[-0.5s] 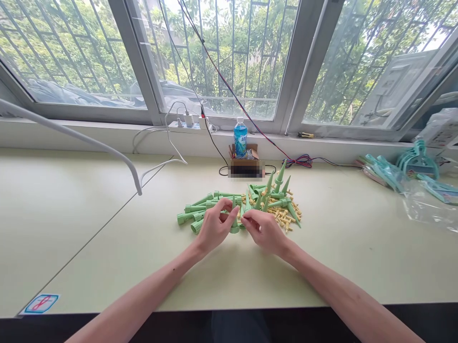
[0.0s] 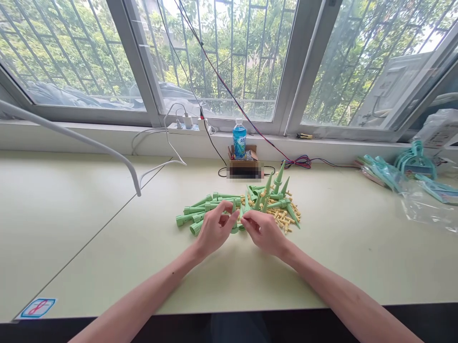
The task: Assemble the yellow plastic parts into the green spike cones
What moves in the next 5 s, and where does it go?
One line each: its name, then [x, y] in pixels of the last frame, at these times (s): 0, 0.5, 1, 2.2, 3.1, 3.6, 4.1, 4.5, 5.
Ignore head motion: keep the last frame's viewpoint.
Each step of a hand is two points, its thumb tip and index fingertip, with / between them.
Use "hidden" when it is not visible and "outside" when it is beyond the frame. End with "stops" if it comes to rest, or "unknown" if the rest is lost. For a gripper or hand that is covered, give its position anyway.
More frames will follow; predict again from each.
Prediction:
green plastic spike cone: [234, 211] [237, 210] [240, 208] [240, 214] [240, 218] [240, 215] stops
small yellow plastic valve part: [240, 219] [242, 216] [246, 213] [246, 213] stops
left hand: [238, 213]/[232, 215] [239, 216]/[237, 213] [242, 218]/[243, 205] [239, 206]/[237, 232] [245, 220]/[235, 224] [244, 219]/[236, 223] [242, 219]/[245, 218] [243, 216]/[243, 211] [233, 203]/[240, 229]
right hand: [243, 220]/[244, 228] [245, 218]/[247, 226] [249, 213]/[249, 220] [251, 213]/[248, 219] stops

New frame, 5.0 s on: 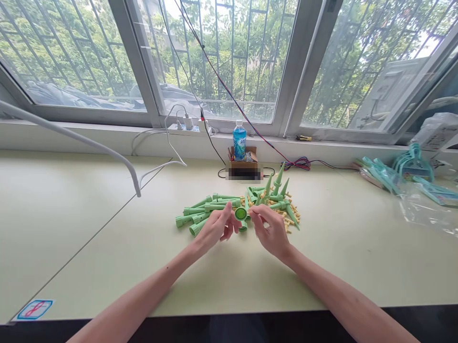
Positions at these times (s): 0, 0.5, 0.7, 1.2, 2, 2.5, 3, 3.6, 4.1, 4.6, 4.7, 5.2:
left hand: [233, 204]/[240, 230] [239, 210]/[240, 233] [241, 213]/[243, 226] [244, 218]/[249, 213] [240, 217]/[246, 210] [236, 207]/[239, 231] [238, 208]/[241, 232] [238, 210]/[238, 232] [239, 211]/[238, 232] [242, 216]/[234, 230] [242, 216]/[233, 229] [241, 216]/[235, 224]

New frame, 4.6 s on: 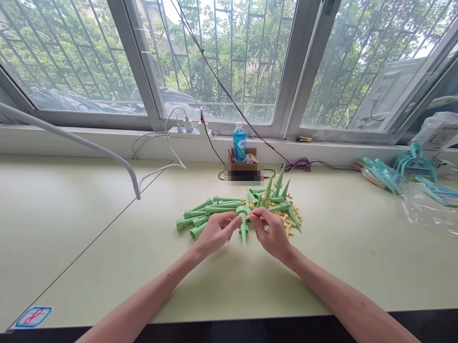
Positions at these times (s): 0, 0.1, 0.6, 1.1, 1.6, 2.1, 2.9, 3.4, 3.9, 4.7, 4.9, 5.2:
green plastic spike cone: [243, 223] [243, 224] [242, 225] [241, 224] [242, 218] [244, 216] [244, 221] [243, 221] [244, 217] stops
left hand: [243, 218]/[236, 233] [244, 218]/[235, 232] [242, 218]/[236, 226] [242, 219]/[240, 223] [241, 221]/[243, 221] [243, 224]/[247, 217] [241, 222]/[248, 216] [240, 221]/[247, 215] [236, 207]/[237, 229] [246, 222]/[248, 224] [246, 223]/[249, 220] [244, 224]/[248, 218]

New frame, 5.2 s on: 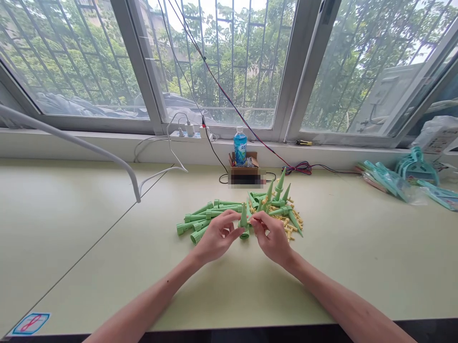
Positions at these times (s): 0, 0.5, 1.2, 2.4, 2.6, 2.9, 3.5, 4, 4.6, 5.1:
green plastic spike cone: [244, 218] [243, 221] [242, 223] [243, 228] [243, 228] [243, 227] stops
left hand: [245, 228]/[249, 222] [243, 226]/[249, 219] [241, 215]/[242, 244] [248, 226]/[239, 236] [248, 226]/[243, 234] [246, 226]/[246, 231] [243, 228]/[241, 233] [241, 227]/[250, 222] [237, 212]/[239, 234] [243, 219]/[238, 235]

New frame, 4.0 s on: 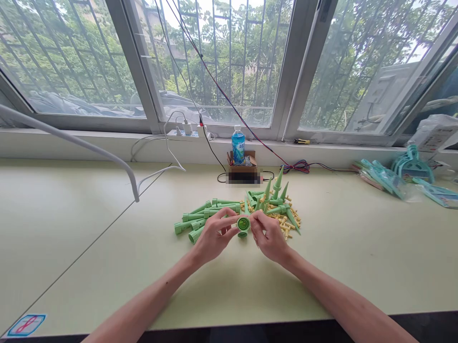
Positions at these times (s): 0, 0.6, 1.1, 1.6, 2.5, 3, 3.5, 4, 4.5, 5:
green plastic spike cone: [243, 224] [243, 219] [242, 222] [243, 216] [242, 218] [241, 219] [242, 219] [245, 215] [240, 224] [239, 225]
left hand: [240, 226]/[248, 221] [235, 211]/[237, 233] [241, 218]/[236, 234] [243, 223]/[249, 221] [242, 226]/[247, 217] [238, 225]/[246, 215] [240, 225]/[245, 218] [237, 216]/[235, 227] [237, 212]/[234, 248] [239, 216]/[238, 247]

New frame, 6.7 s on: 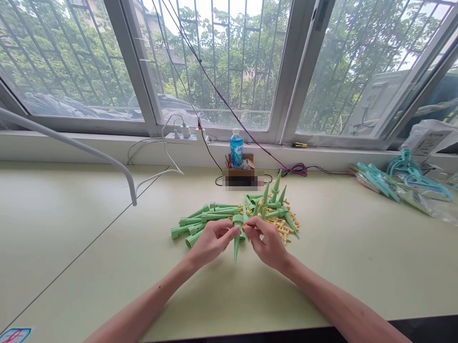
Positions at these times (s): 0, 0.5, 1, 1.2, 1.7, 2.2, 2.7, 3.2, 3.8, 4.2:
green plastic spike cone: [237, 234] [239, 231] [243, 227] [243, 228] [244, 223] [240, 228] [241, 222] [240, 224] [242, 221] [240, 228]
small yellow plastic valve part: [243, 226] [245, 227] [249, 225] [250, 225] [251, 221] [246, 224] [246, 224] [245, 223] [250, 217] [245, 223]
left hand: [241, 228]/[229, 243] [242, 233]/[231, 242] [240, 232]/[246, 228] [239, 233]/[246, 226] [238, 223]/[237, 224] [239, 221]/[238, 239] [244, 231]/[247, 229] [241, 232]/[244, 228] [238, 218]/[237, 239] [242, 225]/[234, 241]

